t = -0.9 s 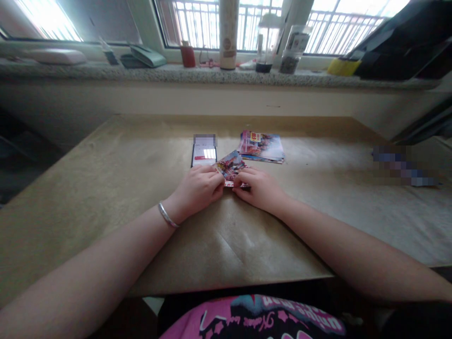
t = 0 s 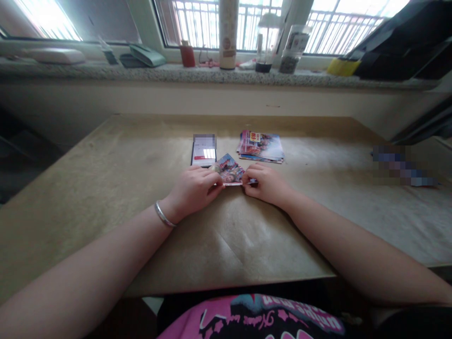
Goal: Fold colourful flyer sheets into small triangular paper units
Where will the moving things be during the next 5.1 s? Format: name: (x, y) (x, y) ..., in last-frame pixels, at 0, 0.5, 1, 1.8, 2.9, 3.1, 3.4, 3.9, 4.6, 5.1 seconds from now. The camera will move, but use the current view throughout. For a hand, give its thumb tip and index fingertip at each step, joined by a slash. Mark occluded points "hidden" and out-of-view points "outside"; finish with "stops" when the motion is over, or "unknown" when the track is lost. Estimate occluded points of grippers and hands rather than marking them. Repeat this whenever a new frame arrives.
colourful folded flyer sheet: (230, 172) (231, 172) (231, 173) (241, 180) (247, 187) (247, 187) (246, 187) (240, 177) (238, 171) (238, 169)
left hand: (223, 184)/(217, 187) (222, 185)/(217, 187) (221, 186)/(218, 188) (226, 194)/(228, 197) (223, 188)/(230, 193) (221, 185)/(228, 188) (219, 185)/(225, 182) (224, 189)/(232, 180) (224, 192)/(232, 184) (221, 187)/(226, 185)
right hand: (248, 185)/(245, 187) (257, 183)/(255, 185) (265, 183)/(263, 184) (256, 174)/(252, 160) (267, 172)/(268, 170) (266, 174)/(267, 172) (264, 169)/(258, 170) (261, 167)/(254, 171) (258, 170)/(250, 169) (260, 179)/(247, 177)

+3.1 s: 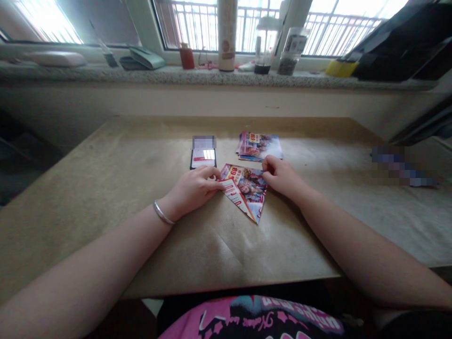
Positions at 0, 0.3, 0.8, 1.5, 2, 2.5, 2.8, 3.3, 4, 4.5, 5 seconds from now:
colourful folded flyer sheet: (246, 188) (245, 187) (239, 178) (238, 172) (238, 170) (240, 174) (246, 176) (251, 178) (251, 179) (242, 183) (242, 182)
left hand: (221, 186)/(228, 189) (219, 186)/(225, 183) (223, 190)/(232, 181) (224, 193)/(231, 185) (221, 188)/(226, 186) (220, 187)/(229, 187) (223, 189)/(233, 188) (221, 192)/(234, 184) (221, 194)/(237, 189) (222, 196)/(240, 190) (221, 194)/(235, 192)
right hand: (265, 175)/(266, 173) (264, 170)/(257, 171) (261, 168)/(253, 172) (257, 171)/(250, 170) (259, 180)/(247, 178) (258, 189)/(258, 193) (261, 184)/(261, 186) (261, 176)/(263, 179) (259, 177)/(258, 176) (241, 185)/(245, 186) (244, 185)/(249, 186)

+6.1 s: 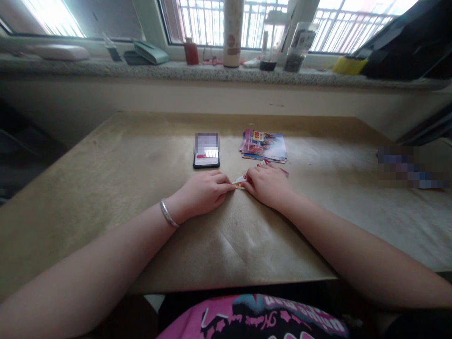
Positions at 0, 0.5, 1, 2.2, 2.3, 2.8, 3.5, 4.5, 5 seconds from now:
colourful folded flyer sheet: (243, 182) (244, 182) (243, 182) (245, 180) (245, 180) (250, 178) (255, 177) (250, 176) (248, 174)
left hand: (226, 192)/(235, 190) (225, 191)/(235, 189) (227, 191)/(233, 191) (218, 186)/(225, 189) (223, 187)/(231, 187) (230, 193)/(236, 190) (232, 195)/(239, 189) (230, 198)/(238, 192) (232, 195)/(238, 195)
right hand: (242, 183)/(250, 181) (244, 182)/(251, 185) (245, 182)/(251, 185) (244, 182)/(251, 186) (244, 182)/(251, 186) (249, 182)/(256, 184) (258, 180)/(267, 183) (252, 176)/(257, 178) (257, 172)/(252, 168)

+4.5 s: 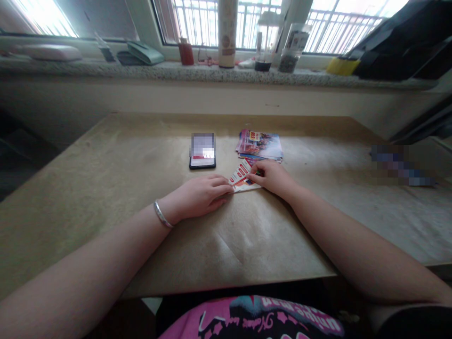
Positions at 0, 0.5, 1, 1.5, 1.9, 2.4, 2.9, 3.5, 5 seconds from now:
left hand: (226, 199)/(234, 193) (228, 196)/(234, 195) (228, 196)/(236, 194) (227, 197)/(238, 194) (227, 196)/(237, 196) (226, 197)/(236, 199) (225, 197)/(235, 200) (225, 197)/(234, 200) (226, 190)/(233, 187)
right hand: (247, 176)/(253, 178) (253, 172)/(247, 169) (251, 174)/(248, 170) (244, 188)/(241, 192) (244, 191)/(238, 196) (247, 192)/(241, 195) (254, 186)/(250, 192) (262, 181)/(260, 188) (249, 186)/(238, 188)

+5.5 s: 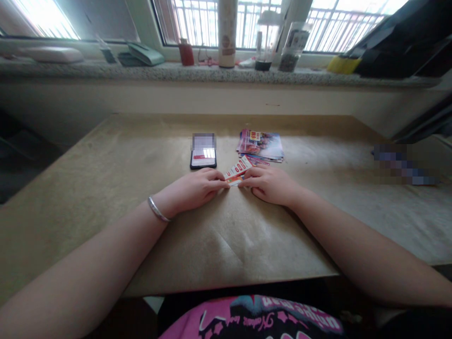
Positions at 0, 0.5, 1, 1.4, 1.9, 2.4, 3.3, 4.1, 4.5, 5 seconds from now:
left hand: (220, 188)/(230, 189) (213, 187)/(222, 191) (205, 187)/(214, 192) (204, 188)/(213, 192) (214, 187)/(226, 180) (219, 190)/(225, 186) (218, 190)/(229, 187) (218, 187)/(227, 189) (215, 184)/(223, 181) (210, 180)/(224, 174)
right hand: (251, 186)/(239, 187) (252, 187)/(240, 187) (254, 186)/(241, 188) (256, 186)/(249, 188) (259, 184)/(258, 185) (257, 183)/(256, 176) (258, 170)/(254, 174) (253, 184)/(245, 183) (251, 190)/(244, 185) (252, 190)/(244, 191)

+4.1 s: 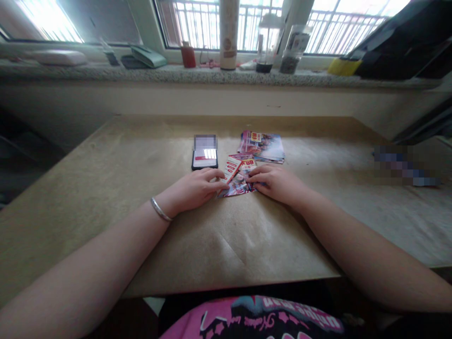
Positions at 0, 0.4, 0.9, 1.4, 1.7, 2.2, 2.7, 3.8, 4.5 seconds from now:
left hand: (220, 188)/(229, 190) (216, 184)/(224, 182) (212, 181)/(225, 175) (221, 195)/(232, 187) (222, 193)/(230, 189) (222, 189)/(229, 185) (216, 182)/(219, 184) (217, 178)/(208, 180) (209, 181)/(208, 181)
right hand: (254, 185)/(246, 184) (252, 191)/(246, 186) (253, 191)/(245, 192) (263, 185)/(257, 191) (265, 185)/(257, 189) (268, 185)/(265, 188) (267, 182)/(264, 184) (252, 177)/(260, 176) (264, 179)/(266, 178)

